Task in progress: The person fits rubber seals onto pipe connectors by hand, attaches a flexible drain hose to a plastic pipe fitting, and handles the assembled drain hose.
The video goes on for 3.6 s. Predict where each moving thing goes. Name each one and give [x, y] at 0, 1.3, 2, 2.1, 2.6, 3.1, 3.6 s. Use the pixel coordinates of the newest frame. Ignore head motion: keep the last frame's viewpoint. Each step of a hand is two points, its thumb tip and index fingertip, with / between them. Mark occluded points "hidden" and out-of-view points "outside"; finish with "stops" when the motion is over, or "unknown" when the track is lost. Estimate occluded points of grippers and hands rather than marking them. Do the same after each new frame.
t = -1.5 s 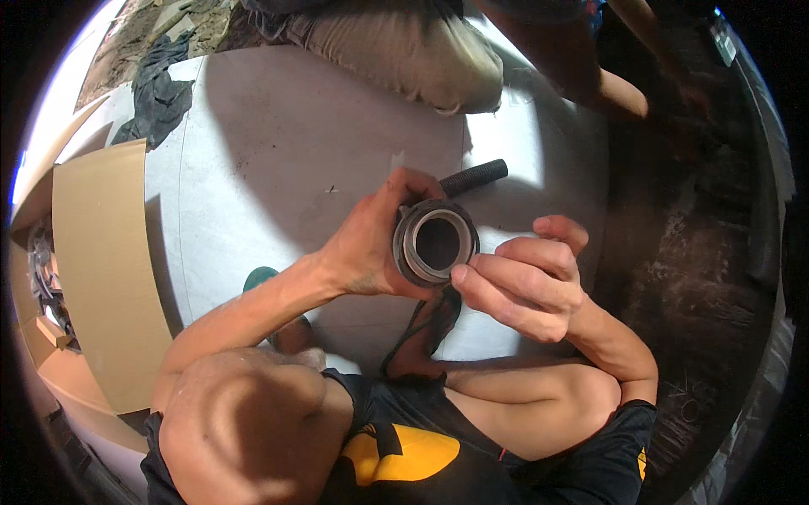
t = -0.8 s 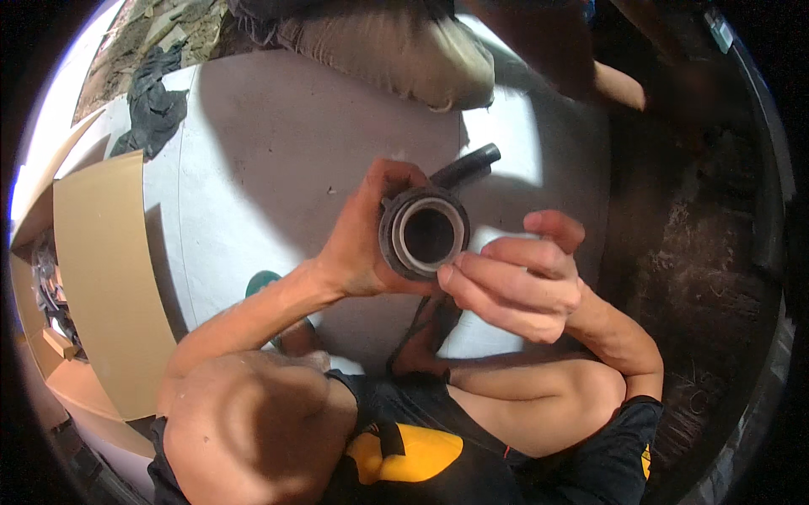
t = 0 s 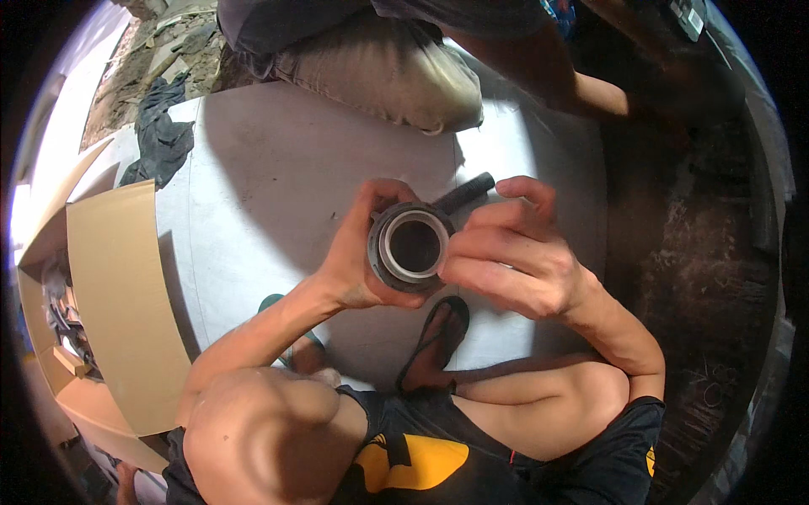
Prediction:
gray flexible drain hose with connector: [413, 242] [447, 227] [424, 225] [423, 219] [419, 194] [456, 214] [425, 191]
left hand: [429, 295]/[406, 198] [461, 291]/[441, 196] [457, 273]/[408, 177] [459, 260]/[406, 168] [463, 224]/[404, 159] [478, 256]/[434, 172] [468, 226]/[415, 155]
right hand: [457, 272]/[451, 266] [450, 286]/[436, 268] [437, 276]/[448, 193] [438, 265]/[456, 191] [448, 229]/[459, 213] [423, 257]/[445, 188] [434, 227]/[455, 161]

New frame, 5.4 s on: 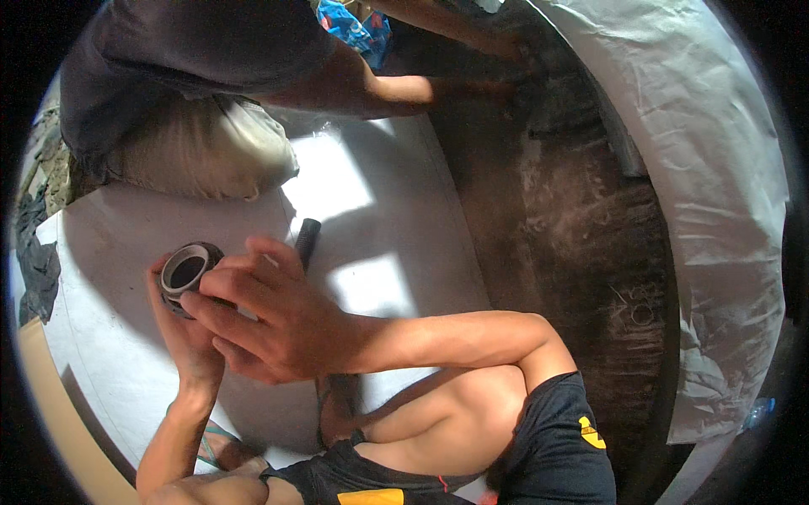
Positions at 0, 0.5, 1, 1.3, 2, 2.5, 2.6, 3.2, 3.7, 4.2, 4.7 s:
gray flexible drain hose with connector: [192, 278] [172, 297] [247, 279] [229, 258] [225, 280] [261, 299] [216, 309] [252, 330] [256, 339] [259, 325] [277, 364]
left hand: [218, 282]/[180, 254] [184, 307]/[185, 276] [266, 291]/[224, 263] [255, 272]/[220, 223] [262, 297]/[215, 250] [266, 299]/[208, 260] [247, 305]/[182, 262] [312, 369]/[233, 305] [308, 384]/[238, 306] [295, 337]/[222, 260] [270, 293]/[207, 224]
right hand: [225, 354]/[197, 302] [224, 360]/[189, 327] [267, 352]/[242, 322] [244, 331]/[213, 292] [269, 320]/[254, 269] [233, 341]/[212, 280] [227, 345]/[196, 290] [246, 357]/[227, 310] [246, 346]/[244, 317] [266, 368]/[253, 340] [262, 350]/[257, 324]

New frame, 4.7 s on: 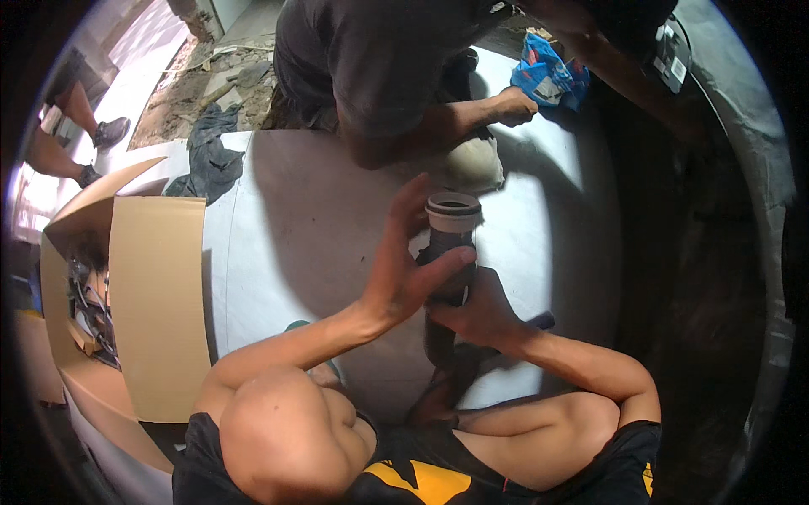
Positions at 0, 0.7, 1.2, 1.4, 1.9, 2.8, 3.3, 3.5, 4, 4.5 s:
gray flexible drain hose with connector: [441, 322] [454, 335] [472, 332] [469, 318] [478, 315] [468, 334] [470, 334] [464, 339] [463, 344] [468, 352]
left hand: [473, 260]/[434, 190] [439, 218]/[410, 179] [426, 206]/[418, 189] [426, 207]/[422, 189] [408, 262]/[412, 223] [389, 283]/[400, 254] [399, 294]/[404, 252] [400, 294]/[403, 255] [398, 297]/[405, 262] [394, 309]/[402, 273]
right hand: [431, 307]/[435, 287] [432, 297]/[436, 279] [432, 293]/[441, 279] [435, 290]/[444, 273] [431, 315]/[435, 294] [424, 331]/[429, 310] [427, 337]/[434, 316] [424, 341]/[428, 317] [676, 229]/[705, 215] [697, 202]/[711, 178]

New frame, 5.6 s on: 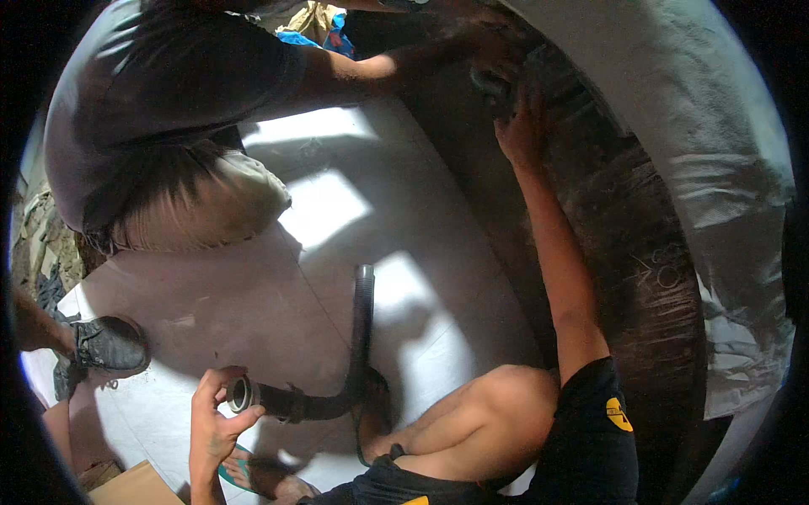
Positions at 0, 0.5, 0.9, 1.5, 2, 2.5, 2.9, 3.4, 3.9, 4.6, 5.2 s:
gray flexible drain hose with connector: [345, 401] [345, 399] [349, 398] [353, 400] [352, 398] [350, 399] [352, 397] [351, 396] [356, 400] [361, 402] [339, 335]
left hand: [262, 412]/[242, 376] [265, 411]/[243, 378] [267, 415]/[243, 378] [269, 417]/[245, 384] [265, 414]/[242, 382] [263, 413]/[240, 378] [263, 410]/[240, 375] [264, 411]/[238, 374] [264, 412]/[243, 376] [265, 411]/[245, 375] [243, 396]/[208, 343]
right hand: [499, 117]/[527, 84] [457, 177]/[482, 144] [376, 322]/[370, 301] [387, 332]/[381, 316] [379, 338]/[375, 323] [376, 337]/[370, 322] [380, 336]/[376, 323] [379, 334]/[375, 320] [375, 336]/[367, 326] [382, 334]/[370, 312] [393, 263]/[378, 241]

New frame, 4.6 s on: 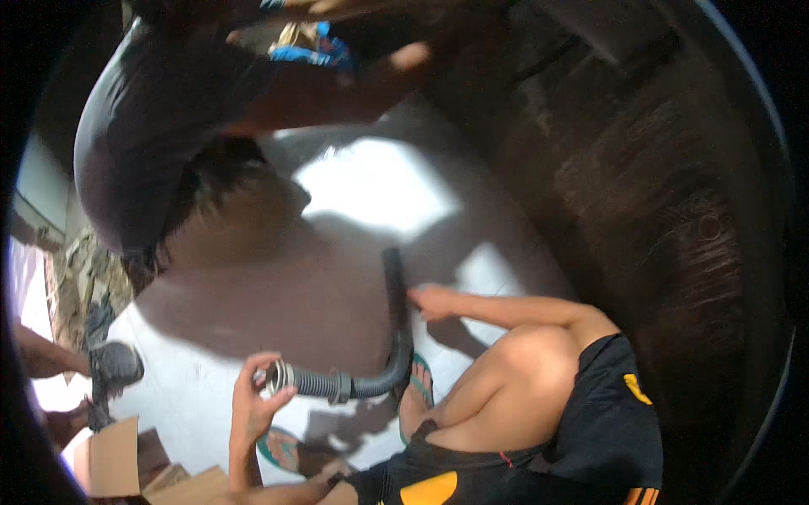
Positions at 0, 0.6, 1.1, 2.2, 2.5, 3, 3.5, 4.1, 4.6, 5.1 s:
gray flexible drain hose with connector: [388, 380] [365, 316] [467, 164] [547, 71] [551, 76] [511, 205] [393, 263] [376, 302] [394, 299] [397, 297]
left hand: [294, 392]/[276, 359] [259, 369]/[230, 325] [450, 221]/[447, 167] [603, 136]/[593, 133] [617, 136]/[602, 139] [590, 139]/[576, 120] [290, 300]/[277, 271] [302, 341]/[283, 314] [309, 335]/[287, 310] [313, 330]/[288, 305]
right hand: [422, 316]/[409, 296] [424, 244]/[406, 224] [487, 114]/[492, 94] [509, 77]/[512, 62] [509, 78]/[513, 62] [517, 196]/[518, 176] [485, 223]/[478, 209] [440, 254]/[431, 237] [430, 293]/[419, 278] [425, 281]/[429, 263]

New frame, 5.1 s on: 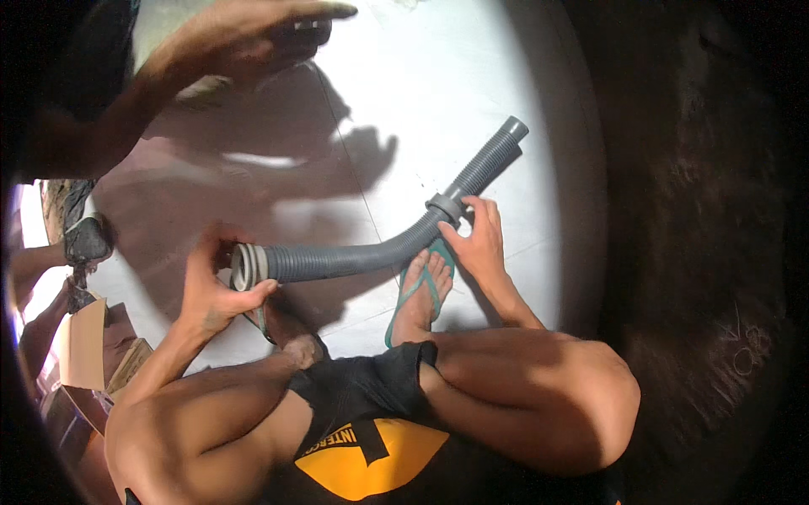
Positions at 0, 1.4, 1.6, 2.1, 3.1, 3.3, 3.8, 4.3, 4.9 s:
gray flexible drain hose with connector: [401, 249] [398, 208] [372, 238] [340, 263] [410, 288] [413, 310] [425, 301] [429, 295] [418, 295]
left hand: [268, 285]/[243, 239] [357, 220]/[319, 114] [321, 264]/[298, 170] [283, 295]/[211, 202] [329, 269]/[317, 223] [316, 258]/[302, 219] [294, 260]/[283, 212] [288, 256]/[270, 223] [281, 250]/[274, 218]
right hand: [450, 222]/[466, 201] [413, 256]/[381, 163] [381, 251]/[360, 166] [360, 273]/[355, 229] [389, 289]/[386, 253] [453, 174]/[451, 146] [702, 57]/[684, 38] unknown

